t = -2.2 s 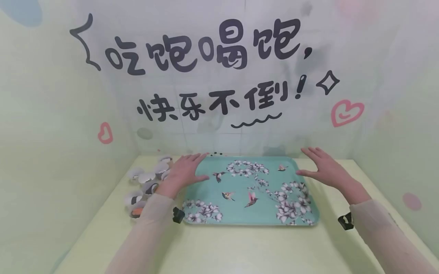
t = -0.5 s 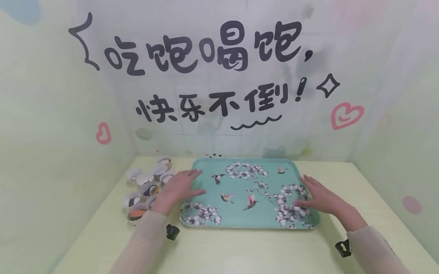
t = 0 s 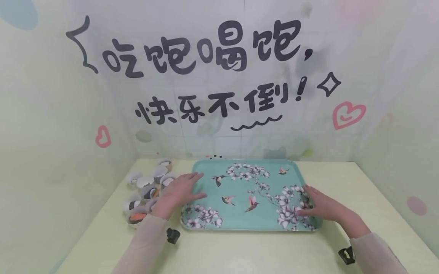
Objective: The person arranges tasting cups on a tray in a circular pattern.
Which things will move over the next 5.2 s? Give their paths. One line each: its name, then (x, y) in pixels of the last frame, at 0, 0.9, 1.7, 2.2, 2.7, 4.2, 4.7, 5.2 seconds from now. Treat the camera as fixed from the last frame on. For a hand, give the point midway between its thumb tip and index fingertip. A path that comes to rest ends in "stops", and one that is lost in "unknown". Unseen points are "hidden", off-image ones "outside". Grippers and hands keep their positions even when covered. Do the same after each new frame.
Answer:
white paper cup with black-and-white sushi: (132, 205) (132, 205) (132, 205) hidden hidden (131, 203) (128, 201) (126, 195)
left hand: (198, 184) (195, 184) (181, 185) (161, 183) (138, 184) (128, 201) (126, 198) (123, 192)
right hand: (293, 200) (292, 210) unknown

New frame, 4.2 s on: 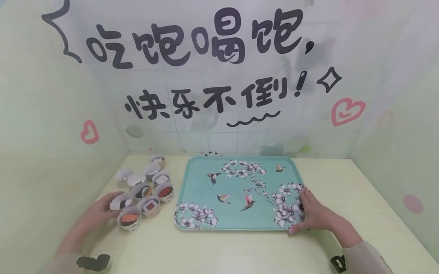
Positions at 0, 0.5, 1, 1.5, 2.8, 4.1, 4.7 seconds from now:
white paper cup with black-and-white sushi: (122, 203) (118, 202) (116, 195) (121, 188) (151, 170) (186, 168) (203, 164)
left hand: (118, 201) (116, 199) (113, 193) (118, 187) (148, 167) (183, 166) (199, 161)

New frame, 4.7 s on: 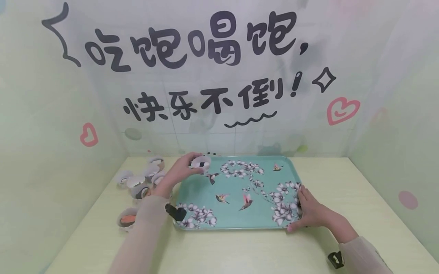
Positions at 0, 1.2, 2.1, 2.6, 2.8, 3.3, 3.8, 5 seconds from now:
white paper cup with black-and-white sushi: (201, 164) (225, 154) (234, 155) (238, 157) (240, 157) (240, 159) stops
left hand: (197, 161) (221, 151) (229, 153) (233, 156) (234, 156) (234, 156) (234, 160) (224, 153)

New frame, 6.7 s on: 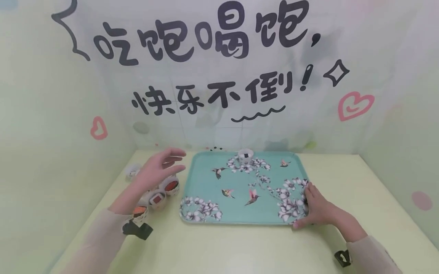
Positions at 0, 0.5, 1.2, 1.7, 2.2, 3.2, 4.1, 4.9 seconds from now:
left hand: (179, 160) (157, 175) (137, 189) (133, 197) (135, 202) (135, 206) (134, 206) (139, 204)

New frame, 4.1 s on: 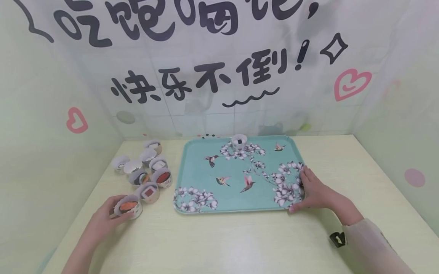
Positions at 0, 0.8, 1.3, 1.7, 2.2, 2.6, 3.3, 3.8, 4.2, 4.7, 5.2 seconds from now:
white paper cup with orange-topped sushi: (128, 207) (131, 206) (134, 206) (138, 208) (151, 209) (163, 204) (175, 200) (181, 196) (189, 192) (200, 186) (208, 183)
left hand: (125, 204) (129, 202) (132, 203) (136, 204) (149, 204) (161, 201) (172, 196) (178, 194) (186, 190) (198, 184) (205, 182)

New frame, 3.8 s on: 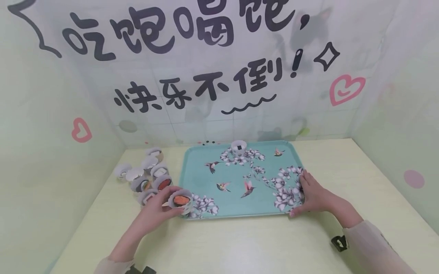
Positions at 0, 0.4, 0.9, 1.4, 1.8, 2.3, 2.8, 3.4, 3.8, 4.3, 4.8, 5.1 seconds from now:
white paper cup with orange-topped sushi: (181, 201) (189, 196) (200, 191) (208, 188) (213, 184) (221, 178) (232, 168) (238, 161) (240, 160) (244, 156) (248, 153) (250, 152)
left hand: (178, 199) (187, 195) (198, 189) (205, 187) (210, 182) (218, 175) (229, 167) (234, 159) (237, 157) (240, 154) (244, 150) (246, 150)

